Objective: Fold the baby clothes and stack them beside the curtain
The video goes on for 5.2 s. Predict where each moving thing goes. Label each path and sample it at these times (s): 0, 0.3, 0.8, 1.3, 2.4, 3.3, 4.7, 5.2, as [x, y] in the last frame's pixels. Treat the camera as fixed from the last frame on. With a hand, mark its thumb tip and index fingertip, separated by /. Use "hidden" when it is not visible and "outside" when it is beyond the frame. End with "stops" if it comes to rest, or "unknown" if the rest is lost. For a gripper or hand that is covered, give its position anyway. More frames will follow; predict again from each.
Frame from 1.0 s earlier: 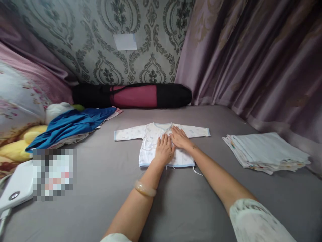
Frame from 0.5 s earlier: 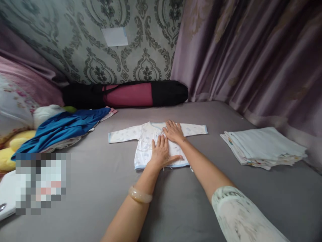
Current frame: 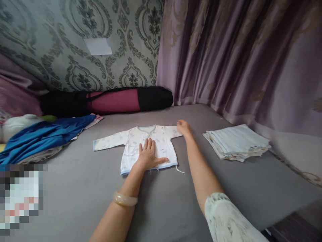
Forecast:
right hand: [178, 124]/[177, 122] [188, 128]/[189, 126] [189, 129]/[189, 128] [187, 121]/[186, 122] [164, 120]/[163, 120] [166, 124]/[163, 122] [155, 133]/[159, 127] [141, 137]/[143, 131]

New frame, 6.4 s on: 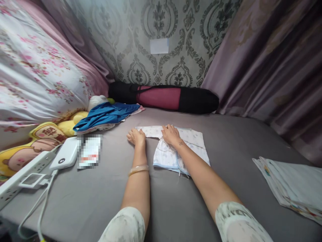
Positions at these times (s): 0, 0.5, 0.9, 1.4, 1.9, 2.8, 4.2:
left hand: [140, 130]/[137, 130] [139, 124]/[138, 125] [138, 125]/[136, 125] [139, 125]/[137, 125] [150, 116]/[149, 119] [162, 124]/[164, 123] [176, 137]/[175, 131]
right hand: [163, 129]/[163, 128] [164, 126]/[162, 126] [165, 126]/[164, 126] [165, 129]/[162, 129] [158, 136]/[161, 128] [183, 131]/[181, 132] [178, 139]/[177, 132]

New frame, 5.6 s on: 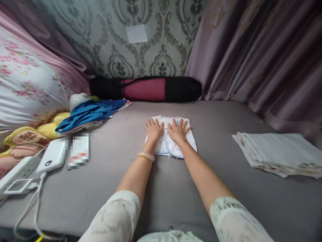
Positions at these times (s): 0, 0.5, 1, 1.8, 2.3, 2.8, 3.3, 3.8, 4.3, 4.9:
left hand: [163, 123]/[156, 120] [162, 138]/[159, 130] [161, 146]/[160, 136] [167, 155]/[170, 145] [164, 156]/[167, 144] [149, 155]/[152, 155] [144, 154]/[154, 152] [150, 151]/[154, 150] [150, 151]/[158, 148] [145, 156]/[158, 152]
right hand: [170, 123]/[174, 120] [166, 140]/[167, 132] [163, 147]/[163, 136] [180, 149]/[179, 139] [181, 154]/[180, 143] [198, 160]/[190, 157] [199, 160]/[188, 157] [195, 156]/[188, 154] [196, 156]/[184, 151] [203, 161]/[187, 156]

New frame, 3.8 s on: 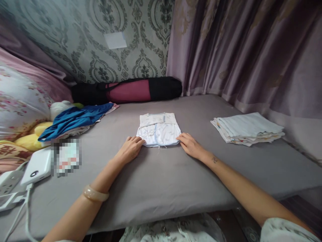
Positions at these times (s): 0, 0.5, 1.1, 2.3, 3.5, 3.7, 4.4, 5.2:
left hand: [142, 145]/[145, 144] [141, 145]/[149, 141] [137, 149]/[149, 144] [143, 121]/[146, 120] [142, 120]/[141, 120] [145, 118]/[143, 117] [159, 124]/[157, 119] [151, 123]/[144, 119]
right hand: [182, 142]/[176, 142] [183, 142]/[173, 140] [188, 145]/[175, 143] [176, 119]/[169, 117] [178, 116]/[176, 116] [177, 113]/[176, 111] [160, 124]/[158, 119] [165, 123]/[169, 117]

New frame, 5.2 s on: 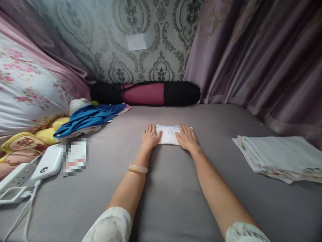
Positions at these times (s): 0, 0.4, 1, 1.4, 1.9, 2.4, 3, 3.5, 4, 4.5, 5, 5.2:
left hand: [161, 132]/[155, 126] [159, 131]/[153, 125] [163, 132]/[158, 127] [166, 133]/[161, 127] [164, 131]/[161, 126] [158, 127]/[158, 124] [153, 124]/[154, 122] [152, 123]/[153, 122] [147, 122]/[151, 124] [145, 121]/[150, 123] [152, 121]/[154, 119] [163, 129]/[165, 123]
right hand: [177, 133]/[181, 127] [182, 132]/[187, 126] [178, 134]/[182, 127] [174, 133]/[174, 127] [179, 132]/[182, 126] [171, 130]/[173, 125] [163, 131]/[164, 126] [160, 131]/[162, 126] [156, 132]/[159, 126] [151, 132]/[154, 126] [154, 132]/[155, 125] [165, 134]/[164, 127]

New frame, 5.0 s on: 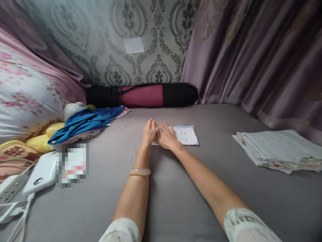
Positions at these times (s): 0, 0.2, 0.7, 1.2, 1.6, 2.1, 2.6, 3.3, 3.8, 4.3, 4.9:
white baby shirt with blue trim: [174, 135] [173, 135] [173, 135] [173, 135] [172, 135] [172, 135] [172, 135] [175, 123] [173, 134] [175, 137] [172, 136]
left hand: [154, 122]/[156, 120] [165, 129]/[167, 124] [169, 132]/[167, 126] [166, 131]/[163, 125] [165, 132]/[161, 127] [157, 129]/[158, 126] [157, 130]/[158, 128] [159, 117]/[160, 115] [152, 139]/[158, 139] [150, 143]/[158, 143] [168, 132]/[170, 127]
right hand: [157, 133]/[157, 125] [168, 134]/[166, 128] [172, 133]/[171, 127] [176, 131]/[177, 125] [178, 131]/[180, 126] [189, 128]/[187, 128] [189, 129]/[186, 127] [196, 118]/[191, 114] [197, 135]/[188, 136] [200, 139]/[194, 139] [175, 132]/[172, 125]

